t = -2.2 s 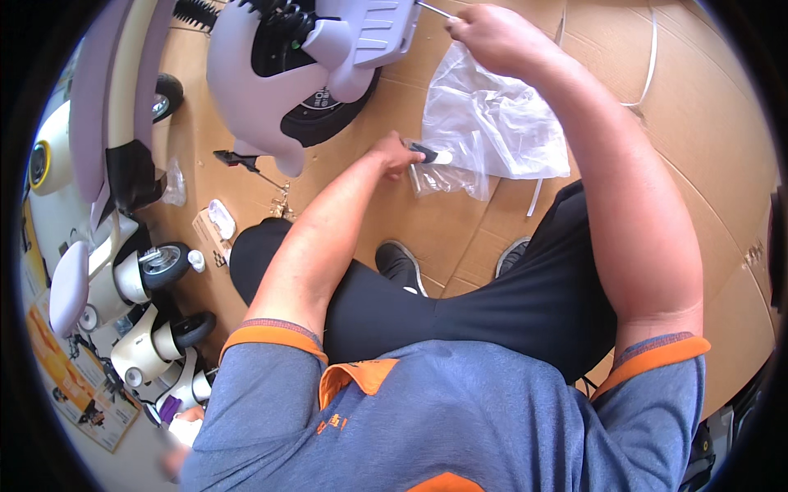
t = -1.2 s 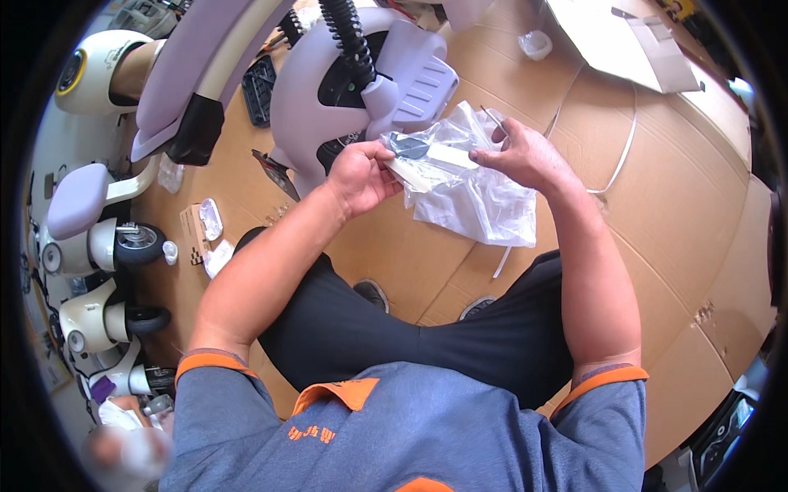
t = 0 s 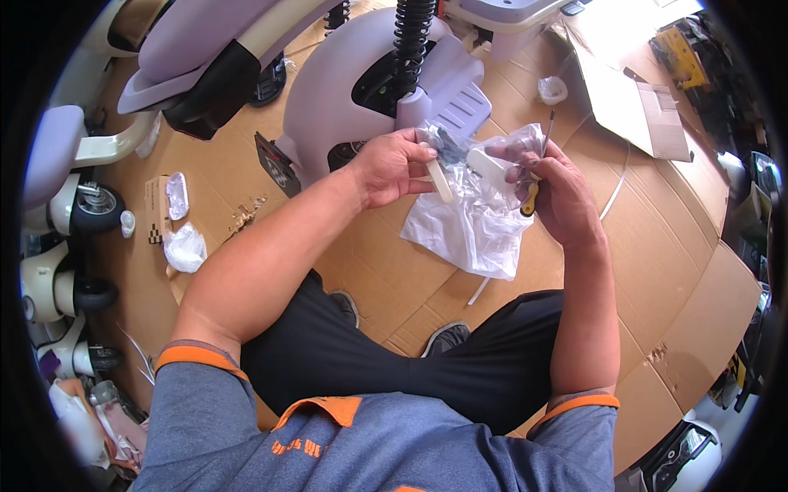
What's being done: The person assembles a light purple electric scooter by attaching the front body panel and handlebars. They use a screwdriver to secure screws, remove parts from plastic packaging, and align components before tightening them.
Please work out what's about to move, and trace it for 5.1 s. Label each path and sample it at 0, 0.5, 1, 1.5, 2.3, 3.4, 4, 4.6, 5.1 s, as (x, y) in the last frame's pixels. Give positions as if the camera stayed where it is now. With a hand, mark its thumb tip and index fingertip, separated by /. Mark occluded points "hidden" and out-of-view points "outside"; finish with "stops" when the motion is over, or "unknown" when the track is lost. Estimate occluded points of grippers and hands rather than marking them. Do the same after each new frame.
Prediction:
yellow and black screwdriver: (536, 180) (520, 187) (507, 165) (502, 186) (489, 179) (487, 180) (483, 180) (491, 178) (491, 175)
small clear bag of parts: (474, 166) (465, 164) (463, 165) (453, 161) (455, 169) (449, 166) (450, 156) stops
cream oblong plastic cover: (438, 177) (430, 157) hidden hidden hidden hidden hidden hidden hidden
left hand: (434, 147)/(443, 142) (422, 120)/(425, 124) (427, 136)/(425, 131) (419, 129)/(423, 125) (426, 123)/(419, 124) (422, 121)/(416, 125) (436, 134)/(438, 134) (436, 130)/(442, 129) (427, 124)/(434, 122)
right hand: (534, 161)/(510, 138) (505, 184)/(486, 169) (487, 171)/(482, 179) (497, 179)/(478, 172) (463, 162)/(457, 182) (464, 175)/(453, 170) (460, 177)/(455, 166) (461, 162)/(458, 160) (472, 157)/(463, 179)

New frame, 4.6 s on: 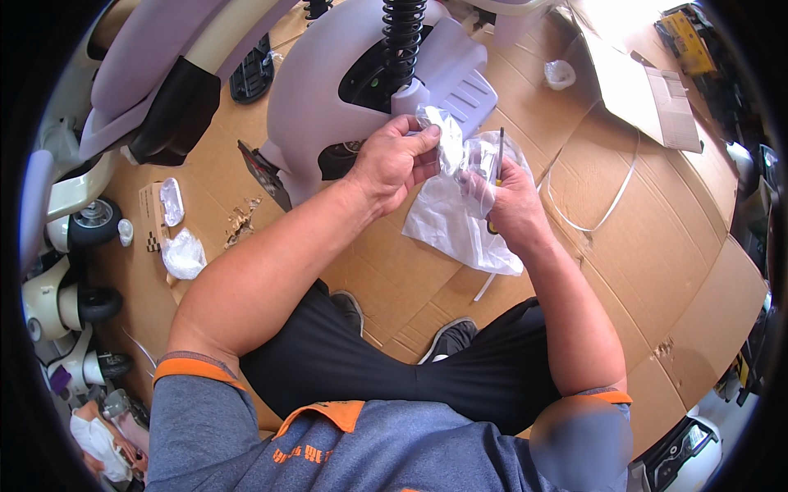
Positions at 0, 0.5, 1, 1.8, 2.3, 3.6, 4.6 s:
yellow and black screwdriver: (497, 180) (498, 176) (501, 169) (491, 179) (498, 175) (510, 163) (519, 130)
small clear bag of parts: (458, 154) (454, 150) (452, 146) (451, 151) (458, 155) (467, 162) (424, 246)
cream oblong plastic cover: hidden hidden hidden hidden hidden (482, 167) (480, 138)
left hand: (435, 126)/(441, 124) (425, 120)/(433, 116) (439, 132)/(443, 124) (432, 127)/(442, 129) (441, 138)/(450, 137) (446, 131)/(452, 141) (422, 227)/(414, 202)
right hand: (464, 162)/(461, 159) (476, 158)/(466, 179) (460, 171)/(472, 155) (461, 183)/(465, 167) (467, 179)/(472, 162) (481, 169)/(488, 163) (504, 135)/(499, 133)

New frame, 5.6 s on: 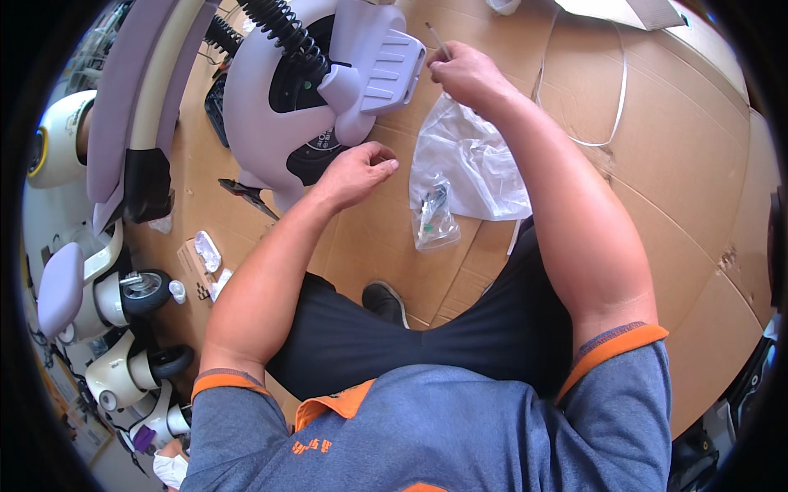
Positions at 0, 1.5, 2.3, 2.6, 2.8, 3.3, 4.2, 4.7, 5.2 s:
yellow and black screwdriver: (445, 50) (521, 37) (464, 68) (479, 53) (456, 53) (442, 56) (433, 57) (452, 52) (467, 80)
cream oblong plastic cover: (432, 59) hidden hidden (433, 74) (420, 81) (413, 81) (415, 66) (418, 70) (420, 72)
left hand: (395, 164)/(390, 159) (438, 176)/(426, 163) (405, 97)/(399, 91) (389, 106)/(374, 66) (397, 121)/(382, 76) (401, 108)/(382, 76) (407, 90)/(387, 76) (409, 95)/(387, 76) (409, 101)/(388, 78)
right hand: (435, 63)/(434, 64) (515, 29)/(517, 30) (442, 49)/(452, 63) (450, 51)/(454, 59) (436, 58)/(439, 66) (422, 59)/(423, 65) (416, 68)/(430, 61) (418, 62)/(430, 53) (437, 51)/(438, 57)

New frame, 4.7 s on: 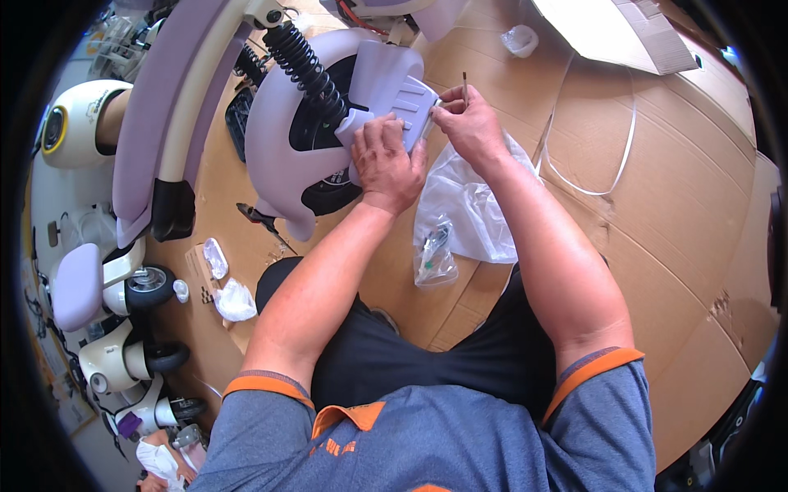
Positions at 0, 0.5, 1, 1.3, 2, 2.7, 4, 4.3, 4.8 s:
yellow and black screwdriver: (465, 101) (477, 133) (476, 138) (466, 176) (447, 166) (445, 129) (447, 126) (444, 127) (439, 125)
cream oblong plastic cover: (431, 117) (433, 120) (430, 135) (436, 130) (426, 126) (430, 123) stops
left hand: (420, 142)/(402, 123) (420, 148)/(403, 124) (417, 137)/(402, 113) (419, 139)/(406, 115) (416, 155)/(409, 119) (417, 153)/(412, 120) (419, 159)/(412, 122) (419, 158)/(412, 121) (413, 152)/(411, 119)
right hand: (432, 110)/(445, 100) (451, 100)/(451, 105) (449, 149)/(456, 147) (442, 144)/(441, 147) (425, 140)/(425, 137) (417, 140)/(432, 138) (418, 142)/(435, 139) (413, 142)/(432, 138) (417, 134)/(429, 126)

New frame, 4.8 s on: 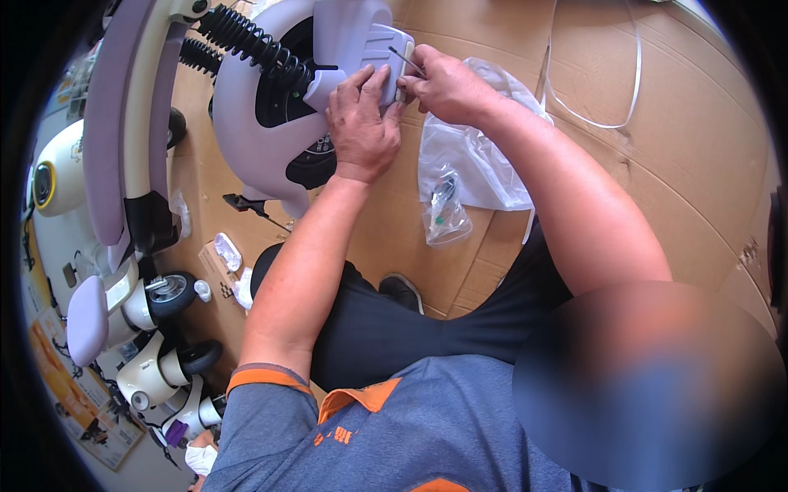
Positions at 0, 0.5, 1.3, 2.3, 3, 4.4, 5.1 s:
yellow and black screwdriver: (414, 66) (424, 69) (424, 74) hidden (454, 137) stops
small clear bag of parts: (446, 207) (446, 207) (446, 207) (446, 207) (446, 207) (435, 197) (405, 143)
left hand: (397, 103)/(386, 68) (399, 102)/(382, 66) (398, 99)/(386, 68) (360, 101)/(367, 87) (310, 75)/(291, 72) (316, 77)/(285, 74) (388, 104)/(433, 110)
right hand: (398, 83)/(411, 72) (396, 91)/(409, 98) (404, 74)/(415, 88) (501, 61)/(516, 70) (479, 11)/(469, 27) (468, 161)/(467, 152) (444, 91)/(449, 88)

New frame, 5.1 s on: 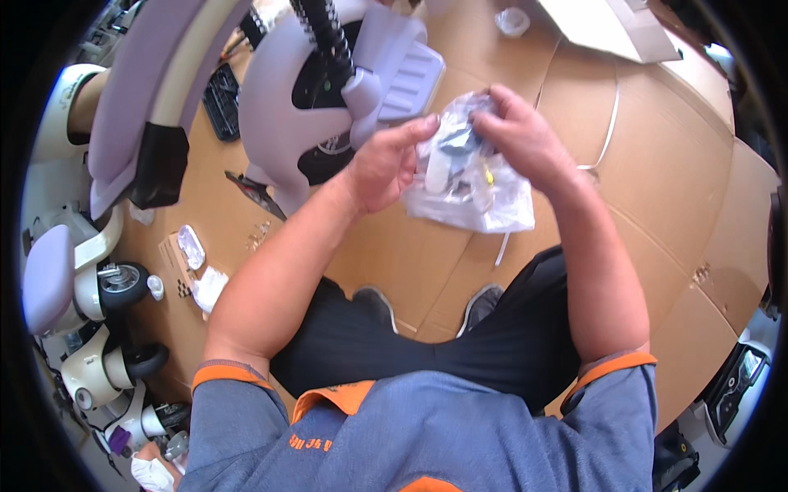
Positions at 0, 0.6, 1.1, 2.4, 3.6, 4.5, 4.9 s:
small clear bag of parts: (456, 148) (430, 89) (422, 87) (428, 124) (442, 116) stops
cream oblong plastic cover: (437, 170) (433, 127) (426, 122) (557, 89) (509, 124) (527, 112) (520, 116)
left hand: (429, 115)/(461, 129) (400, 94)/(422, 84) (389, 85)/(426, 82) (395, 107)/(419, 105) (401, 97)/(431, 96) (404, 95)/(432, 98) (411, 102)/(438, 101)
right hand: (474, 115)/(472, 114) (467, 159)/(474, 150) (463, 129)/(463, 106) (575, 80)/(569, 75) (479, 128)/(477, 123) (498, 121)/(501, 106) (482, 119)/(501, 108)

